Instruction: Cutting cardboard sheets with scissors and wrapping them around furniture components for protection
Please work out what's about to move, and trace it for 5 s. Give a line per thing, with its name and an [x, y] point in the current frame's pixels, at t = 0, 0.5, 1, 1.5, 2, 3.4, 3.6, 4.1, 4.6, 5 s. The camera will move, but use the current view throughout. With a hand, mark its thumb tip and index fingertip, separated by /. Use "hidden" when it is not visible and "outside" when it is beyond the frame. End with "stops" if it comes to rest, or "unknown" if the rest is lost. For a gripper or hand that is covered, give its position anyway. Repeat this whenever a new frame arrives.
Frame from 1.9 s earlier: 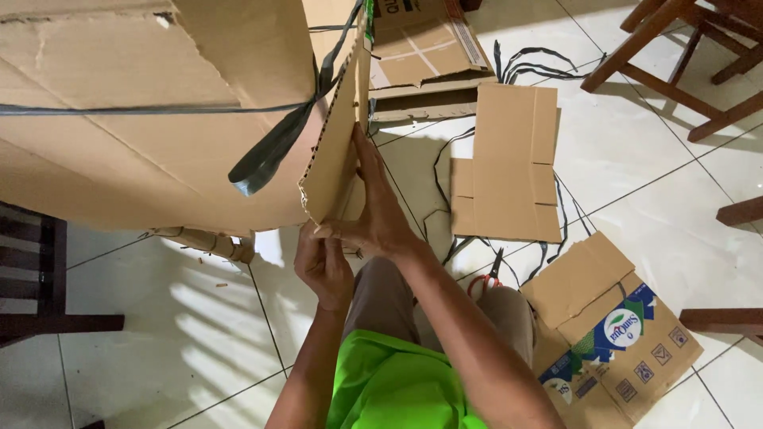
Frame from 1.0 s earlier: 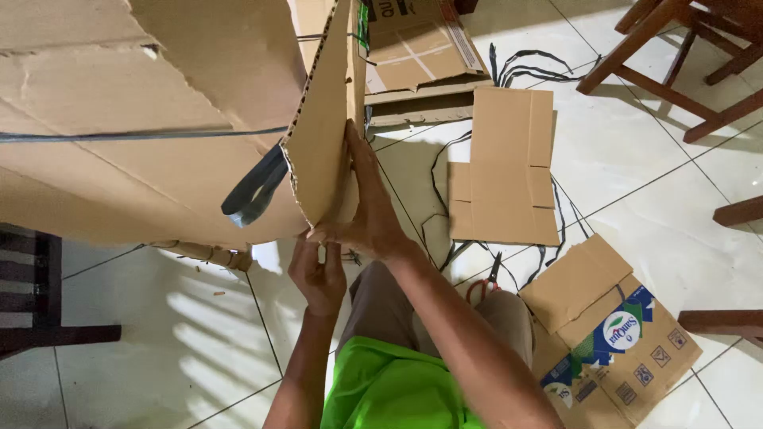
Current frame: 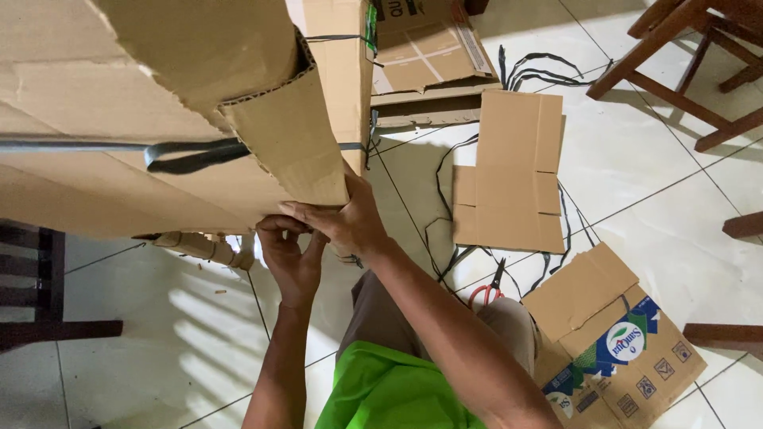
folded brown cardboard strip: [296, 137] [289, 137] [300, 140] [296, 134] [288, 134] [300, 143] [329, 135] [336, 146] [441, 107] [399, 105]
left hand: [326, 220]/[293, 224] [322, 225]/[295, 225] [335, 215]/[304, 219] [323, 223]/[306, 216] [363, 167]/[226, 173] [320, 213]/[244, 208] [322, 210]/[247, 224] [329, 195]/[268, 208] [397, 234]/[357, 225] [422, 222]/[415, 207]
right hand: [286, 209]/[303, 176] [282, 204]/[310, 173] [296, 201]/[319, 168] [297, 198]/[318, 167] [317, 167]/[319, 158] [304, 212]/[319, 185] [306, 214]/[319, 186] [317, 213]/[326, 188] [395, 207]/[394, 185] [383, 205]/[412, 160]

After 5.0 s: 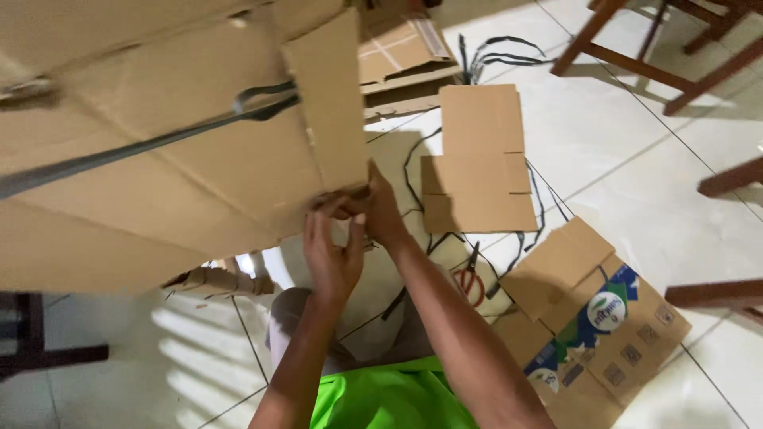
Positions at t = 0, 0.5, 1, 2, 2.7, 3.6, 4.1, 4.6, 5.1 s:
folded brown cardboard strip: [330, 105] [538, 137] [467, 218] [464, 212] stops
cardboard piece with red and white printed side: [558, 265] [558, 265] [558, 265] [561, 265] [508, 217] [370, 113] [366, 93] [362, 92] [359, 105]
left hand: [358, 215]/[347, 201] [394, 243]/[387, 227] [445, 267]/[443, 271] [438, 262]/[415, 257] [463, 253]/[458, 249] [378, 204]/[367, 169] [387, 177]/[371, 154] [383, 167]/[367, 142] [366, 187]/[362, 189]
right hand: [326, 203]/[352, 157] [401, 196]/[440, 191] [441, 268]/[469, 260] [525, 296]/[547, 318] [487, 283]/[500, 265] [387, 148]/[372, 102] [378, 151]/[362, 107] [384, 145]/[360, 104] [392, 151]/[340, 127]

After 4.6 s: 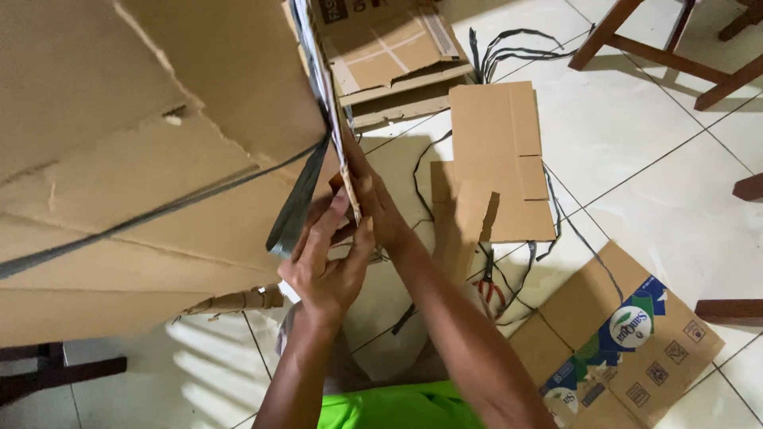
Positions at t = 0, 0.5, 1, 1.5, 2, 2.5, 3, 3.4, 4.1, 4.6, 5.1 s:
folded brown cardboard strip: [471, 229] [471, 229] [471, 229] [471, 229] [471, 229] [471, 229] [471, 229] [471, 229] [471, 229] [471, 229] [480, 212]
cardboard piece with red and white printed side: [336, 125] [334, 139] [327, 132] [316, 128] [331, 129] [326, 128] [537, 111] [473, 237] [464, 288] [489, 266] [524, 255]
left hand: [361, 210]/[340, 186] [348, 225]/[343, 229] [324, 225]/[314, 230] [332, 223]/[325, 235] [336, 226]/[329, 235] [339, 234]/[332, 239] [388, 276]/[363, 259] [438, 329]/[443, 309] [442, 357]/[439, 350] [466, 317]/[466, 314] [475, 271]/[434, 242]
right hand: [367, 177]/[343, 129] [374, 187]/[321, 156] [318, 221]/[324, 164] [300, 205]/[315, 166] [264, 188]/[305, 146] [297, 216]/[321, 172] [412, 214]/[422, 216] [463, 268]/[476, 254] [470, 269]/[467, 275] [493, 274]/[480, 285] [514, 253]/[542, 254]

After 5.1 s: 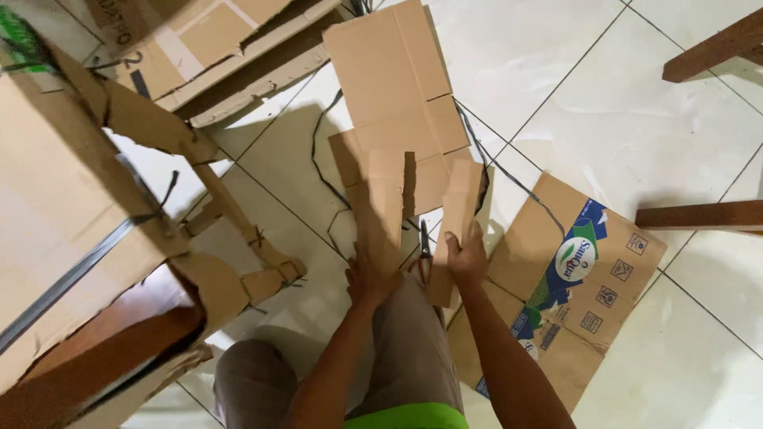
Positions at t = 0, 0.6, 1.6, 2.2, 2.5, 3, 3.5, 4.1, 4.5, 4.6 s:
folded brown cardboard strip: [387, 209] [415, 205] [430, 313] stops
cardboard piece with red and white printed side: [457, 226] [452, 226] [442, 301] [441, 304] [486, 287] [481, 262] [483, 248] [477, 279] stops
black plastic raffia string: [360, 298] [360, 298] [360, 298] [360, 298] [360, 298] [360, 298] [369, 281] [391, 285] [366, 313] [350, 312]
left hand: [404, 271]/[355, 245] [409, 277]/[397, 263] [430, 344]/[415, 343] [437, 353]/[427, 348] [371, 318]/[369, 312] [367, 327]/[359, 308] [362, 321]/[358, 308] [392, 378]/[391, 364] [344, 353]/[368, 343] [342, 343]/[357, 339]
right hand: [443, 232]/[474, 222] [446, 249]/[466, 225] [459, 259]/[452, 255] [452, 268]/[443, 274] [481, 229]/[516, 229] [459, 223]/[515, 204] [456, 240]/[491, 226] [386, 309]/[384, 315] [351, 418]/[346, 422] outside

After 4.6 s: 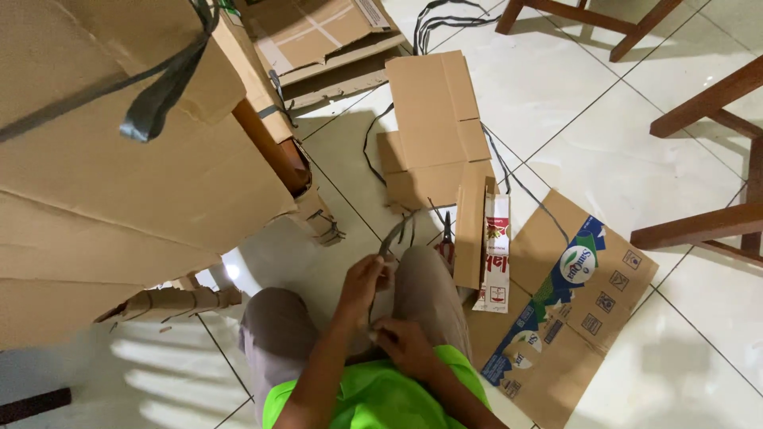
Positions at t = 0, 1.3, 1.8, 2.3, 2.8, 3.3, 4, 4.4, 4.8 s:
black plastic raffia string: [381, 260] [388, 247] [429, 232] [429, 222] [402, 234] [389, 235] [407, 244] [407, 245] [408, 253]
left hand: [383, 258]/[394, 262] [389, 257]/[394, 245] [398, 320]/[403, 316] [390, 324]/[396, 312] [403, 259]/[409, 248] [404, 270]/[406, 264] [403, 278]/[402, 268] [403, 275]/[405, 272] [402, 276]/[398, 277]
right hand: [376, 330]/[371, 333] [380, 341]/[382, 337] [439, 234]/[430, 223] [434, 249]/[424, 238] [419, 275]/[416, 293] [411, 278]/[412, 308] [416, 277]/[411, 284] [418, 275]/[412, 282] [414, 280]/[410, 282]

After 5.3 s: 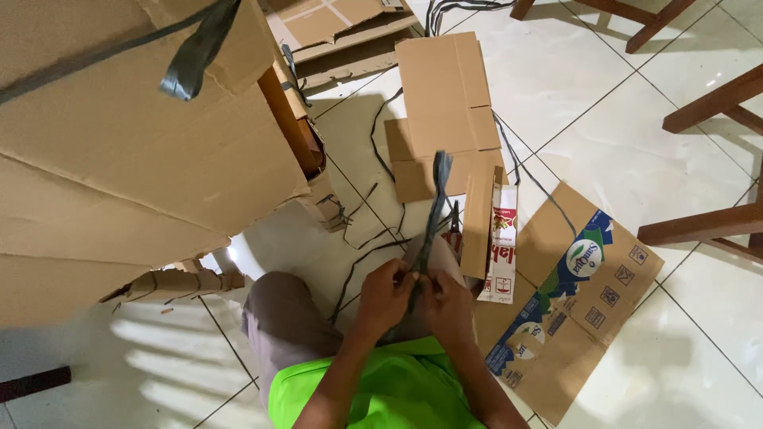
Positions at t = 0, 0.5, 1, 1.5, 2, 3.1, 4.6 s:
black plastic raffia string: [427, 244] [405, 236] [403, 245] [415, 272] [402, 251] [407, 242] [421, 253]
left hand: [414, 270]/[412, 273] [369, 249]/[371, 252] [414, 260]/[417, 263] [345, 247]/[355, 248] [381, 240]/[391, 237] [381, 226]/[379, 230] [379, 248]/[382, 245]
right hand: [426, 275]/[424, 276] [460, 267]/[457, 265] [422, 268]/[427, 298] [485, 262]/[476, 266] [423, 274]/[418, 284] [416, 283]/[408, 293] [427, 273]/[426, 267]

